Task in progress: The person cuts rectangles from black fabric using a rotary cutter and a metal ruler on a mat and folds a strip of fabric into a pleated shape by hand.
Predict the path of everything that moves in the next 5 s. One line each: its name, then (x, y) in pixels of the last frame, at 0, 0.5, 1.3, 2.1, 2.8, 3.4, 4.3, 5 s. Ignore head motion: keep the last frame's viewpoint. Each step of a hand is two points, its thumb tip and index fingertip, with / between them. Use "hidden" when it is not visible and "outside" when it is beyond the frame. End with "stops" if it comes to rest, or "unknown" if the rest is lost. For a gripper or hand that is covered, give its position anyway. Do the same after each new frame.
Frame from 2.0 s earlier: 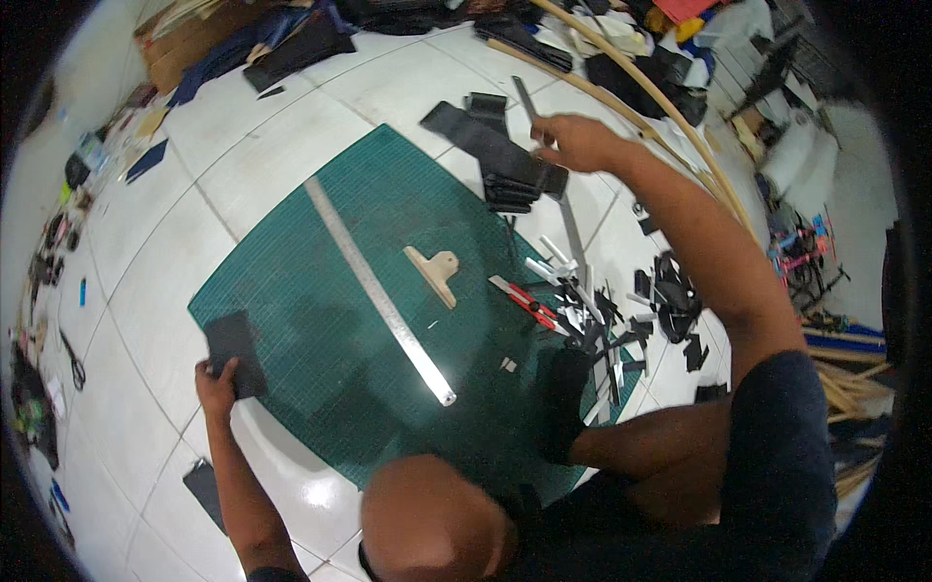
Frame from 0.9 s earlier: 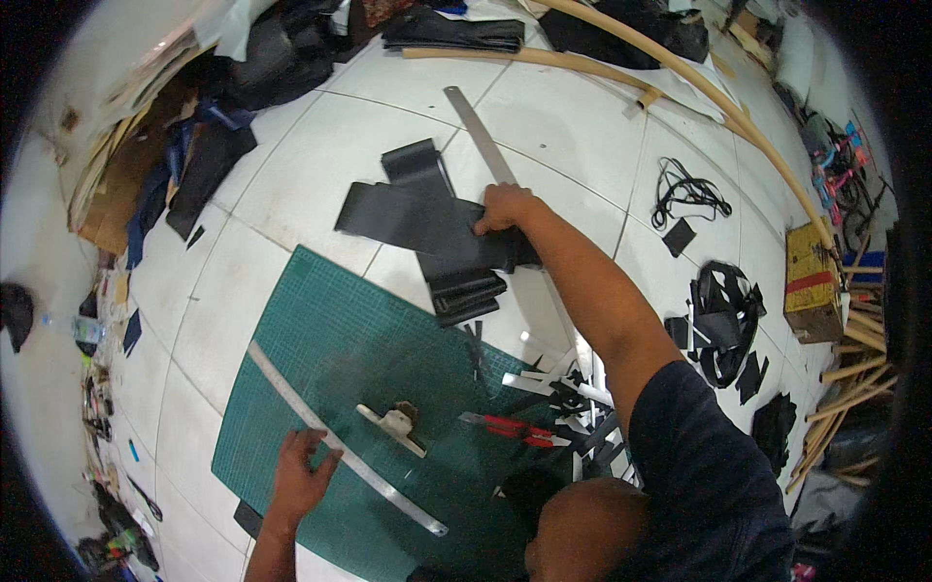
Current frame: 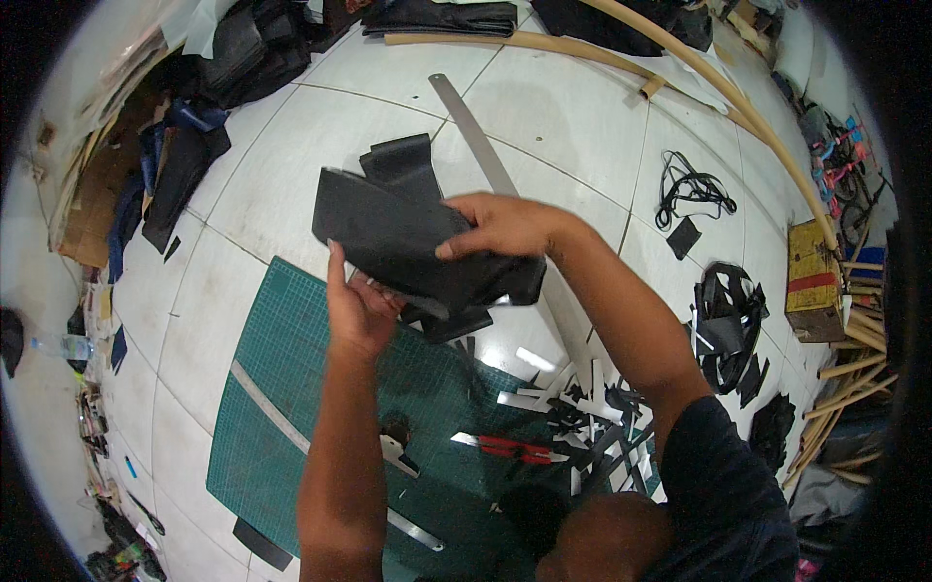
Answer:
stack of black fabric strips: (415, 244) (417, 212) (429, 237) (366, 277) (248, 562) (321, 517) (326, 526) (323, 542)
shorter metal ruler: (312, 454) (312, 454) (312, 454) (312, 454) (325, 400) (358, 327) stops
large cream bulldog clip: (396, 448) (396, 448) (396, 448) (396, 448) (387, 363) (397, 345) stops
left hand: (342, 248)/(389, 252) (401, 187)/(376, 187) (435, 252)/(395, 255) (339, 247)/(343, 249) (241, 568)/(222, 533) (308, 547)/(308, 519) (313, 558)/(306, 533) (354, 503)/(329, 487)
right hand: (440, 263)/(429, 241) (443, 259)/(442, 239) (454, 277)/(467, 244) (431, 289)/(455, 251) (362, 423)/(337, 390) (373, 499)/(342, 488) (367, 498)/(352, 491) (363, 490)/(340, 478)

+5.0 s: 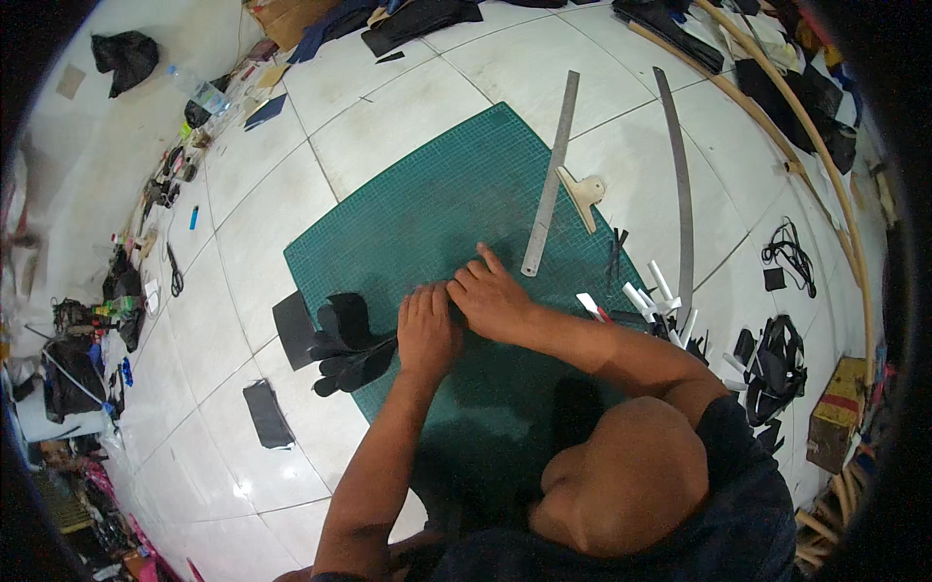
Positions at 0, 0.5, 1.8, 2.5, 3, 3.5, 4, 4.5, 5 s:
stack of black fabric strips: (387, 340) (434, 310) (433, 302) (438, 296) stops
right hand: (464, 307)/(454, 284) (497, 345)/(516, 318) (487, 337)/(491, 314) (476, 303)/(481, 290) (495, 317)/(498, 302) (505, 299)/(502, 281) (489, 313)/(500, 288) (503, 321)/(503, 290) (504, 317)/(503, 295)

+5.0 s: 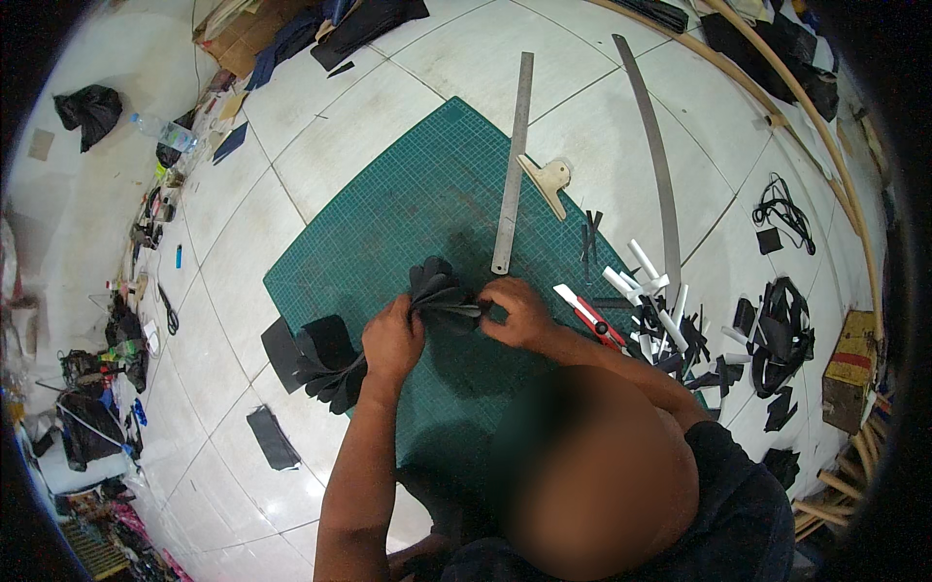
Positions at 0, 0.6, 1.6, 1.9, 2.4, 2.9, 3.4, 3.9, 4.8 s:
right hand: (485, 319)/(481, 297) (477, 300)/(471, 286) (464, 287)/(456, 276) (463, 289)/(456, 279) (489, 288)/(481, 277) (456, 276)/(447, 261) (476, 271)/(469, 260) (489, 279)/(477, 265) (441, 281)/(436, 267)

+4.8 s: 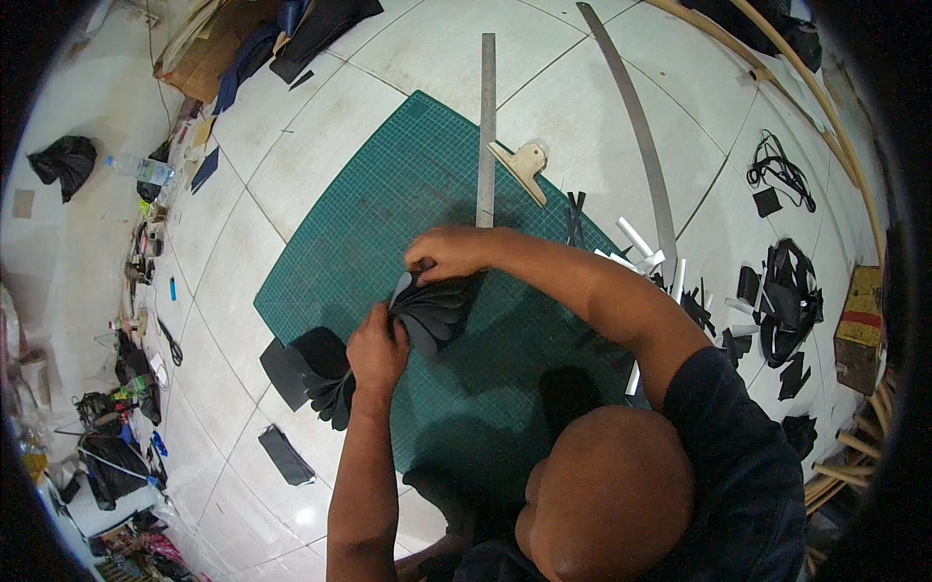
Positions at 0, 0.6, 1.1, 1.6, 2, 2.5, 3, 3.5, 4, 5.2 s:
stack of black fabric strips: (399, 313) (395, 314) (399, 313) (395, 320) (402, 316) (409, 309) (407, 311) (408, 300) stops
left hand: (395, 322)/(387, 306) (392, 321)/(386, 305) (398, 321)/(385, 305) (401, 321)/(392, 308) (401, 321)/(392, 316) (409, 311)/(393, 293) (427, 298)/(418, 289) (425, 295)/(415, 290) stops
right hand: (422, 284)/(417, 271) (459, 264)/(456, 252) (462, 339)/(431, 245) (419, 331)/(386, 289) (450, 278)/(435, 263) (442, 288)/(434, 273) (454, 305)/(457, 275) (443, 286)/(444, 267) (446, 279)/(447, 265) (442, 280)/(431, 257)

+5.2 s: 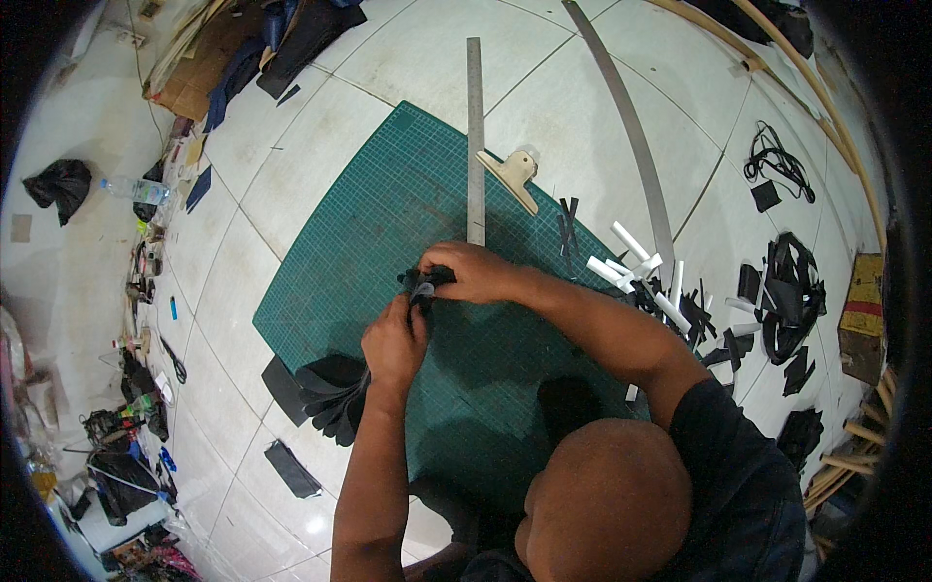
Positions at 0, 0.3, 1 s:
left hand: (415, 310)/(405, 302) (422, 319)/(417, 310) (430, 322)/(422, 318)
right hand: (436, 294)/(424, 272) (433, 323)/(396, 274) (445, 316)/(431, 285)

